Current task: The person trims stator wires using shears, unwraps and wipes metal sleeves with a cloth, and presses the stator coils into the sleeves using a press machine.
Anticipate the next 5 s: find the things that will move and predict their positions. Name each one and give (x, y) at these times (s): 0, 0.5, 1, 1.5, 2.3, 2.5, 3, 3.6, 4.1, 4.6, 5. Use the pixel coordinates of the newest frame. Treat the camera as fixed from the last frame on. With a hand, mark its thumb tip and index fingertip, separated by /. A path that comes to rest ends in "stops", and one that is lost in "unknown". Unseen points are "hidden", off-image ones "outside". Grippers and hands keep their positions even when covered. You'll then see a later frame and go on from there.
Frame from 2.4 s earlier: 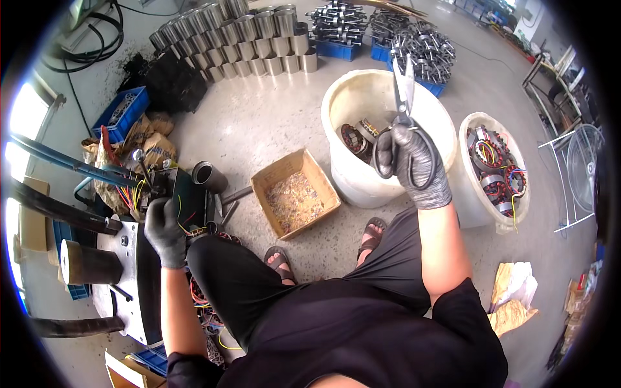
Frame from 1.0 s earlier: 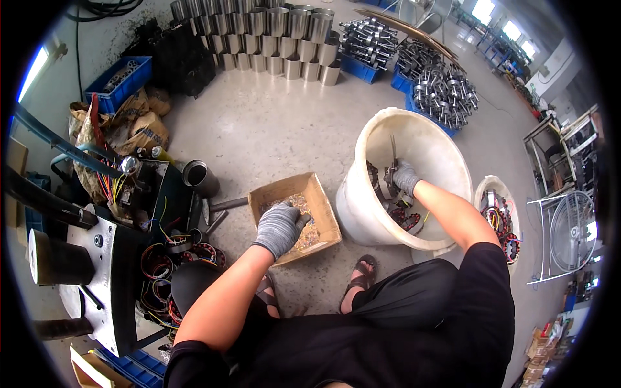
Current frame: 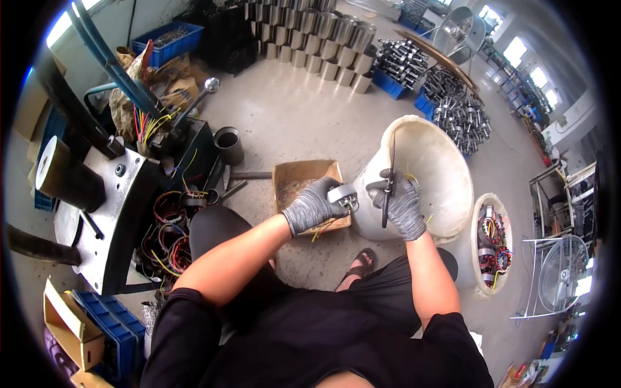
large metal shears: (390, 184) (363, 208) (388, 185) (391, 182) (376, 189) (341, 212) (342, 208) (342, 211) (339, 207) (339, 206) (354, 201)
stator coil with colored wires: (343, 197) (338, 224) (352, 185) (356, 173) (344, 183) (322, 202) (305, 198) (303, 212) (308, 207) (309, 218) (293, 196)
left hand: (348, 211)/(339, 191) (337, 205)/(343, 200) (290, 157)/(293, 152) (340, 175)/(337, 179) (315, 154)/(324, 157) (314, 161)/(319, 167) (311, 176)/(311, 180) (313, 177)/(311, 180) (319, 186)/(316, 186) (323, 197)/(319, 194) (295, 163)/(290, 161)
right hand: (369, 192)/(377, 178) (345, 230)/(355, 200) (366, 193)/(378, 180) (363, 187)/(379, 178) (350, 191)/(363, 186) (329, 205)/(337, 199) (330, 210)/(330, 200) (334, 213)/(330, 212) (326, 215)/(332, 197) (333, 219)/(332, 216) (348, 213)/(346, 201)

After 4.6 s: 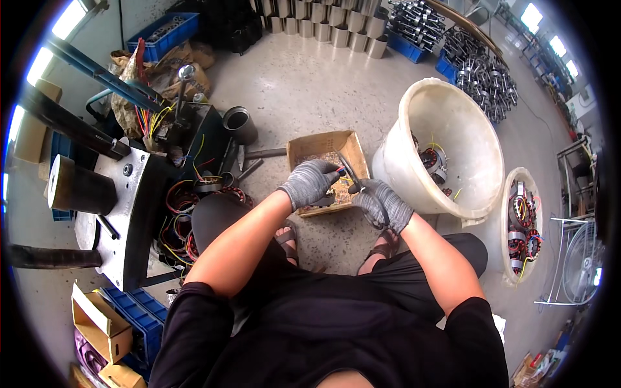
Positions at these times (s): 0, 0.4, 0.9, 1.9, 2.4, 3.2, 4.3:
large metal shears: (357, 184) (373, 179) (430, 169) (402, 163) (471, 129) (415, 127) (421, 131)
stator coil with colored wires: (323, 199) (303, 177) (223, 177) (263, 191) stops
stator coil with colored wires: hidden hidden hidden hidden (431, 143) (404, 143) (417, 146)
left hand: (339, 175)/(335, 171) (304, 140)/(300, 137) (238, 145)/(239, 144) (242, 174)/(246, 164) (321, 119)/(326, 124) (361, 178)/(353, 175) (367, 193)/(361, 183)
right hand: (350, 200)/(350, 195) (366, 193)/(365, 179) (428, 186)/(416, 159) (397, 183)/(392, 168) (464, 123)/(451, 126) (410, 128)/(402, 130) (414, 131)/(406, 132)

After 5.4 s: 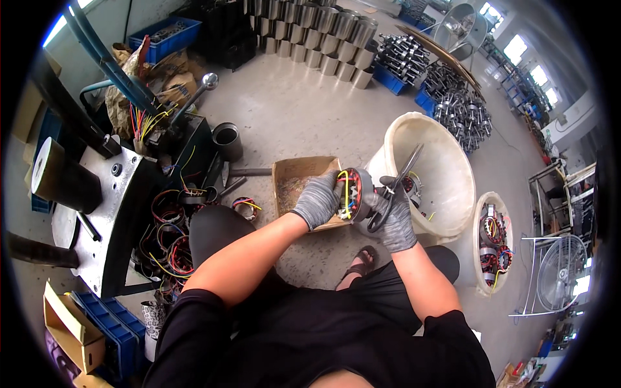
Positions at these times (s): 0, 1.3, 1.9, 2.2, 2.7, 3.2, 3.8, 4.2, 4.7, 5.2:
large metal shears: (395, 186) (361, 207) (348, 206) (349, 204) (347, 200) (351, 200) (346, 196) (341, 203) (343, 203) (348, 202)
stator coil with colored wires: (354, 194) (321, 206) (310, 201) (307, 210) (314, 211) (309, 211) (313, 216) (314, 211) (309, 213) (306, 216)
left hand: (341, 182)/(337, 177) (316, 150)/(328, 157) (310, 159)/(315, 167) (316, 165)/(320, 171) (321, 171)/(322, 174) (318, 170)/(320, 175) (328, 184)/(327, 188) (325, 179)/(323, 180) (324, 178)/(322, 179) (326, 185)/(322, 184)
right hand: (365, 197)/(378, 180) (348, 205)/(349, 205) (341, 210)/(335, 204) (345, 204)/(336, 201) (343, 201)/(340, 206) (340, 207)/(337, 196) (340, 198)/(337, 208) (337, 207)/(336, 216) (338, 208)/(333, 208) (341, 202)/(345, 219)

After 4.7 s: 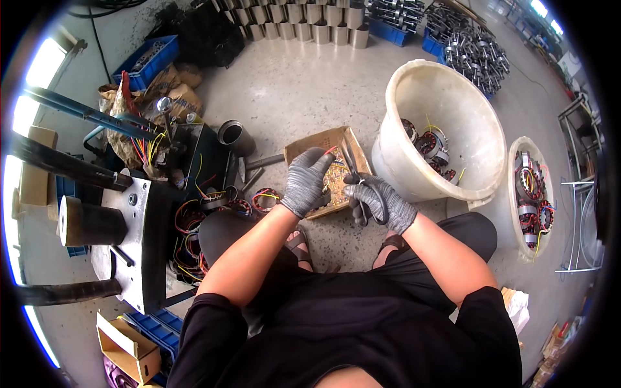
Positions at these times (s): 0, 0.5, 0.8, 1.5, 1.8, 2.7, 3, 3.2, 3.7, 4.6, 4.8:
large metal shears: (355, 179) (358, 178) (380, 160) (400, 153) (412, 146) (420, 154) (412, 152) (419, 151) (427, 142) (421, 144) (418, 149)
stator coil with colored wires: (319, 197) (318, 201) (282, 185) (239, 194) (249, 184) (257, 185) stops
left hand: (329, 156)/(329, 157) (333, 164)/(330, 162) (276, 139)/(281, 144) (233, 183)/(235, 179) (223, 188)/(222, 187) (254, 164)/(253, 160) (271, 143)/(270, 142) (297, 126)/(299, 126) (348, 191)/(343, 186) (347, 206)/(343, 199) (345, 206)/(344, 199)
right hand: (348, 187)/(346, 186) (350, 180)/(359, 197) (372, 161)/(366, 171) (387, 164)/(376, 155) (402, 157)/(388, 146) (414, 166)/(427, 153) (409, 169)/(422, 153) (413, 164)/(423, 154) (439, 157)/(438, 146) (433, 158)/(425, 152) (437, 156)/(427, 151)

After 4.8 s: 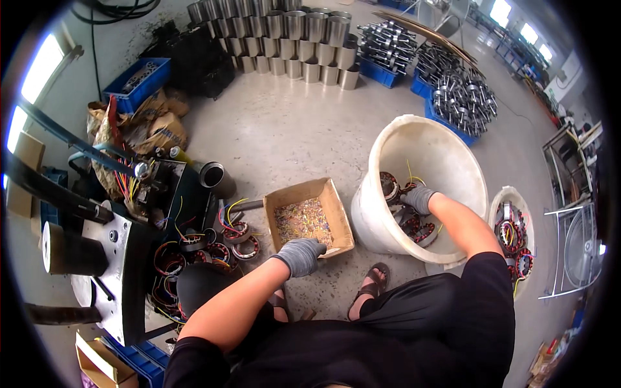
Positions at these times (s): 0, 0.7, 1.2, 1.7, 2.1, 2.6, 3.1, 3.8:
large metal shears: (398, 199) (455, 175) (364, 216) (330, 227) (328, 239) (322, 238) (332, 248) (326, 237)
stator coil with colored wires: (412, 193) (411, 195) (329, 248) (294, 273) (288, 254) (285, 265) (286, 262) (291, 262)
left hand: (321, 262)/(320, 253) (357, 247)/(357, 228) (313, 237)/(320, 224) (279, 214)/(290, 222) (289, 219)/(294, 214) (303, 226)/(306, 224) (300, 222)/(305, 215) (305, 220)/(308, 219)
right hand: (416, 207)/(407, 202) (438, 186)/(436, 168) (350, 223)/(341, 220) (320, 223)/(319, 224) (312, 247)/(313, 230) (318, 248)/(315, 246) (314, 252)/(321, 226) (318, 247)/(317, 242)

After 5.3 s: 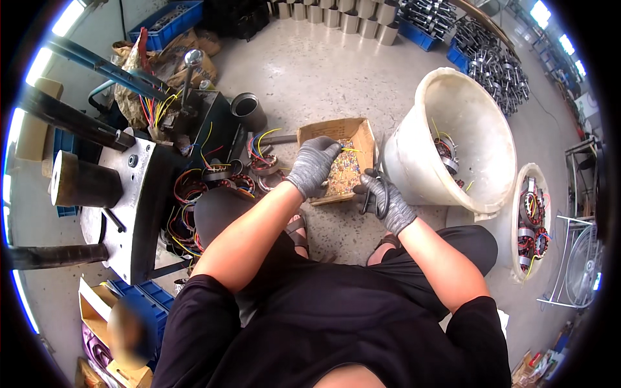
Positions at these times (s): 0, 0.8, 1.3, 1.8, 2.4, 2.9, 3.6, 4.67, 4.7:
large metal shears: (376, 177) (367, 175) (375, 179) (371, 184) (361, 182) (350, 176) (342, 136) (502, 341) (495, 338)
stator coil with colored wires: (316, 188) (320, 190) (264, 160) (234, 165) (236, 165) (236, 165) hidden hidden hidden
cardboard box of wire clippings: (338, 161) (338, 161) (338, 161) (338, 161) (338, 161) (335, 161) (334, 115) (514, 348) (506, 346)
left hand: (341, 146)/(338, 150) (340, 149)/(337, 151) (262, 112)/(268, 107) (244, 133)/(239, 135) (247, 114)/(246, 113) (256, 115)/(259, 115) (246, 103)/(248, 102) (259, 105)/(255, 103) (250, 103)/(249, 103)
right hand: (362, 176)/(366, 172) (362, 182)/(358, 186) (363, 190)/(365, 175) (360, 198)/(365, 184) (361, 194)/(367, 186) (352, 198)/(351, 187) (359, 154)/(357, 149) (496, 345)/(500, 344) (488, 342)/(492, 342)

